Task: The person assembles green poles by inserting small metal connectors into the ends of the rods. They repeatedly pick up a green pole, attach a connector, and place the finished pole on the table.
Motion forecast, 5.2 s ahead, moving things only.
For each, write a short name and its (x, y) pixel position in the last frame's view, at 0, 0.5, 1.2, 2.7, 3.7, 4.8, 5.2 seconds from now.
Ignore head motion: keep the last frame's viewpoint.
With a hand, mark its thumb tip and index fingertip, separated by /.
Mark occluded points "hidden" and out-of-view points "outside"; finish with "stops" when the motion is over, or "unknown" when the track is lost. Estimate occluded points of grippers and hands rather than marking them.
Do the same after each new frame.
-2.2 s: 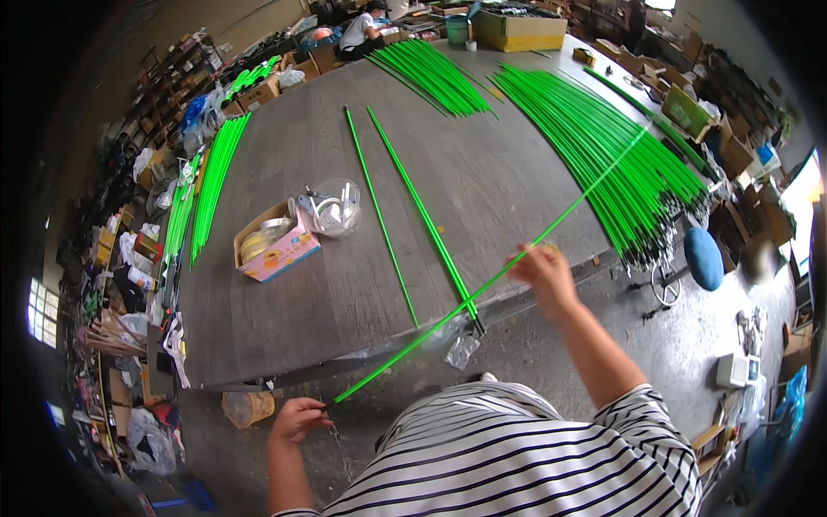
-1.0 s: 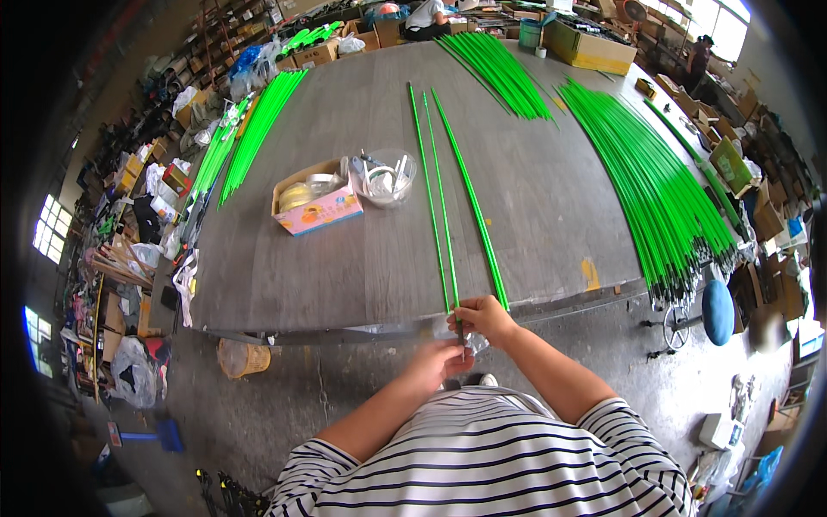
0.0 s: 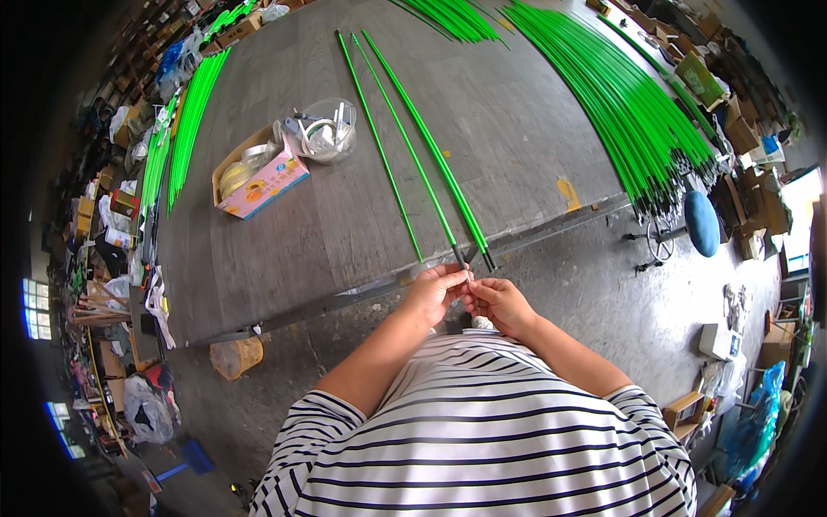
green pole with black end: (411, 150) (408, 153) (399, 143) (408, 101) (390, 147) stops
small metal connector: (470, 280) (473, 283) hidden hidden (608, 357) (596, 349) (597, 353)
left hand: (463, 273)/(466, 269) (469, 275)/(471, 273) (492, 289)/(491, 287) (247, 225)/(237, 230) (414, 182)/(405, 193) (401, 217)/(393, 220) (406, 211)/(401, 218)
right hand: (474, 284)/(464, 290) (476, 290)/(475, 298) (457, 233)/(451, 239) (645, 255)/(645, 255) (608, 365)/(608, 365) (596, 355)/(597, 354) (597, 358)/(597, 358)

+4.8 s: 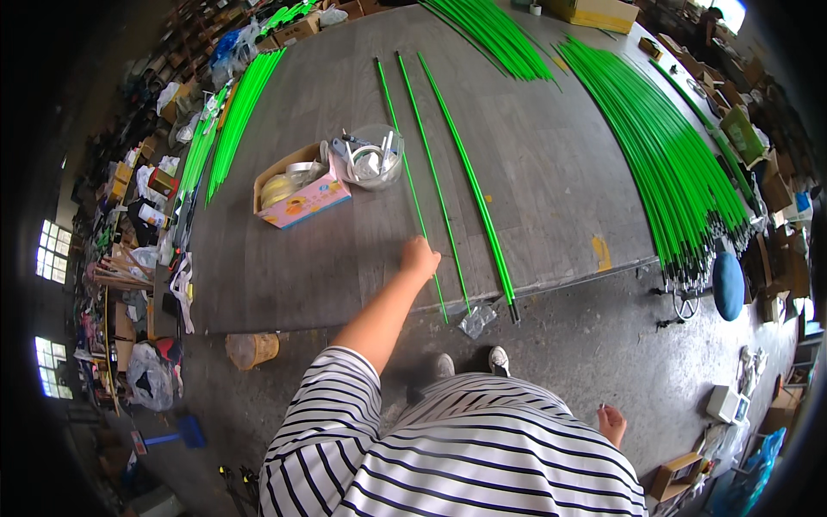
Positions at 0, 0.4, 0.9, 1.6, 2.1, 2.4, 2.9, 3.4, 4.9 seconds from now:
green pole with black end: (411, 184) (422, 184) (428, 187) (424, 181) stops
green pole with black end: (476, 181) (476, 181) (476, 181) (489, 195) (580, 202) (607, 209) (571, 202) (525, 184) (539, 182)
small metal connector: (602, 406) (602, 410) (599, 419) (596, 374) (566, 324) (577, 315) (585, 323) (562, 316) (559, 327)
left hand: (436, 253)/(427, 254) (441, 248)/(435, 253) (444, 245)/(438, 252) (517, 309)/(511, 313) (551, 299)/(552, 298) (570, 297)/(571, 301) (575, 307)/(572, 309) (561, 307)/(561, 312) (556, 326)/(560, 323)
right hand: (602, 411)/(603, 411) (601, 414)/(601, 414) (597, 424)/(597, 425) (595, 379)/(594, 379) (571, 332)/(574, 332) (578, 329)/(585, 331) (583, 331)/(589, 338) (563, 323)/(561, 337) (560, 333)/(554, 344)

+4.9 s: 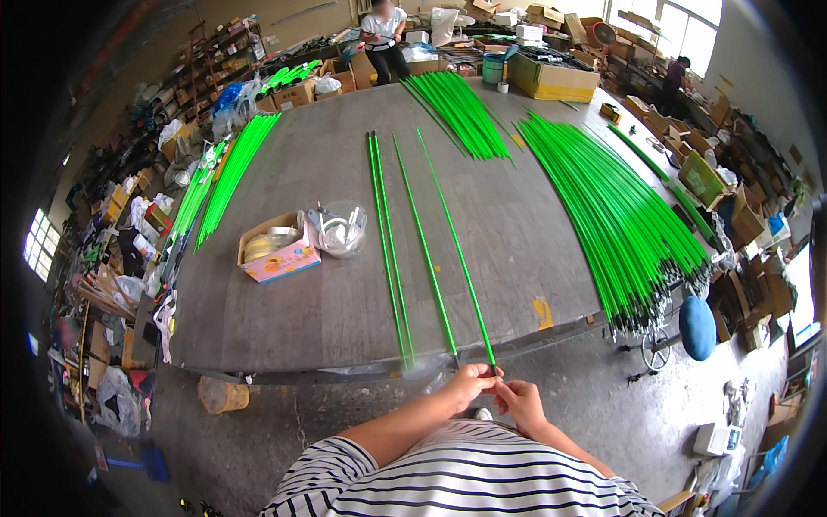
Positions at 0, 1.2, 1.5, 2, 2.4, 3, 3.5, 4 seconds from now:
green pole with black end: (460, 248) (472, 252) (481, 258) (494, 265) (491, 272) (490, 274) (490, 274) (486, 265)
small metal connector: (499, 379) (509, 377) (519, 381) (530, 384) (529, 384) (525, 387) (525, 387) hidden
left hand: (497, 378)/(501, 376) (506, 372)/(513, 372) (514, 377)/(521, 376) (529, 377)/(532, 378) (527, 378)/(528, 381) (524, 379)/(522, 382) (522, 380)/(521, 383) (510, 381)/(512, 382)
right hand: (499, 383)/(495, 394) (513, 378)/(505, 387) (520, 383)/(515, 393) (533, 386)/(528, 395) (533, 388)/(527, 397) (526, 391)/(520, 398) (528, 391)/(518, 396) (521, 394)/(511, 396)

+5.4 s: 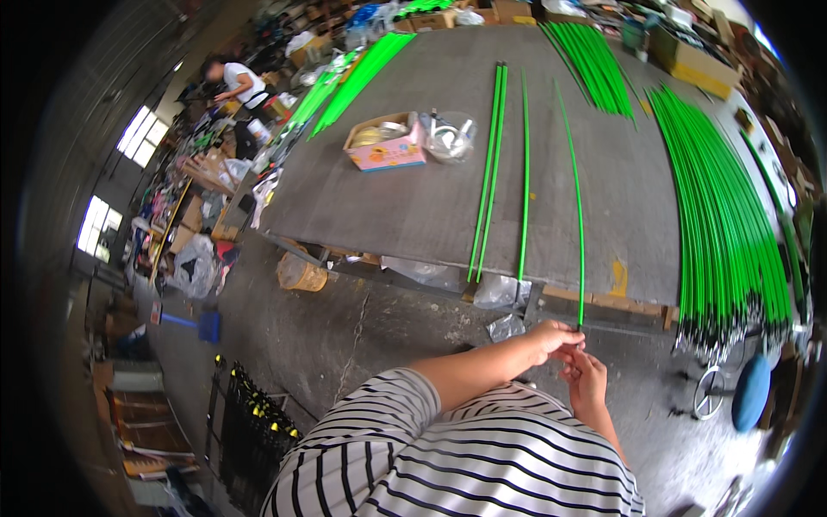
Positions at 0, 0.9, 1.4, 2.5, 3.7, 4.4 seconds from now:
green pole with black end: (578, 203) (570, 194) (580, 198) (590, 206) (295, 182) (295, 172)
left hand: (582, 334)/(582, 338) (587, 317)/(587, 324) (591, 326)/(591, 330) (553, 330)/(561, 327) (310, 370)/(320, 359) (263, 328)/(268, 323)
right hand: (579, 351)/(571, 353) (586, 328)/(575, 332) (589, 338)/(580, 340) (618, 427)/(611, 425) (453, 332)/(451, 338) (295, 235)/(297, 233)

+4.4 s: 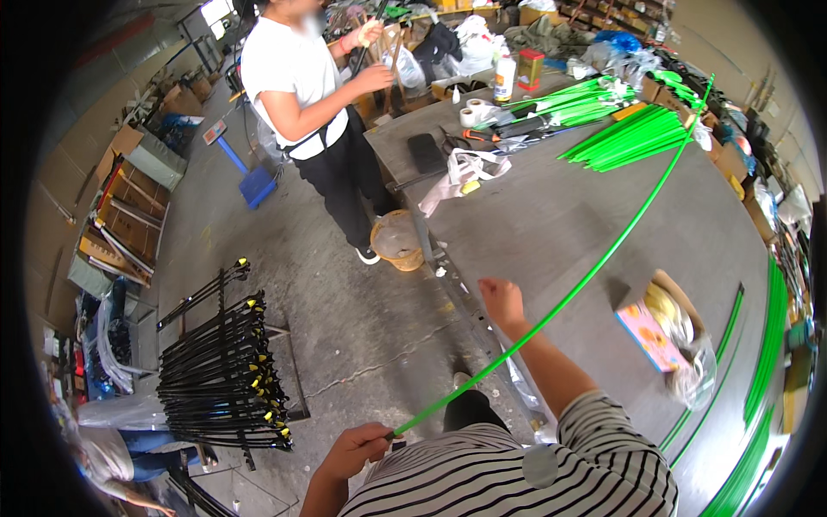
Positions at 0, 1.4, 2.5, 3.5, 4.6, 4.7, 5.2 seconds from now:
green pole with black end: (594, 271) (589, 287) (693, 508) hidden outside stops
left hand: (385, 444)/(395, 438) (393, 435)/(405, 433) outside outside outside stops
right hand: (483, 286)/(485, 282) (561, 339)/(551, 342) outside outside stops

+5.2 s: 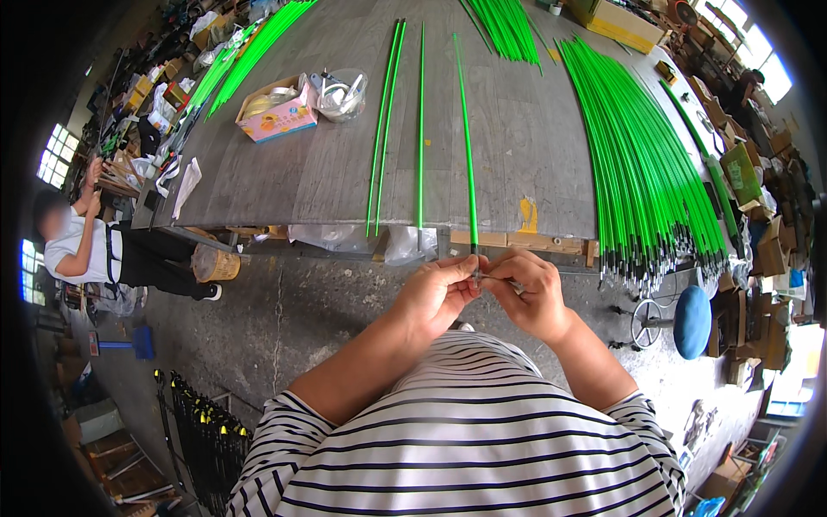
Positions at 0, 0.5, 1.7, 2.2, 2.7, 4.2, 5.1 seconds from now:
green pole with black end: (468, 145) (456, 145) (455, 146) (433, 144) (434, 142) (443, 128) (438, 131)
small yellow-handled tool: (512, 284) (508, 291) (511, 289) (516, 261) hidden (515, 185) (515, 185)
left hand: (470, 258)/(480, 260) (467, 259)/(479, 261) (466, 263)/(476, 265) (469, 270)/(481, 269) (454, 277)/(465, 269) (479, 268)/(483, 266) (474, 273)/(477, 270)
right hand: (492, 280)/(495, 275) (493, 283)/(494, 277) (492, 287)/(492, 285) (516, 241)/(515, 240) (521, 179)/(519, 180) (479, 249)/(469, 251) (474, 252)/(465, 254)

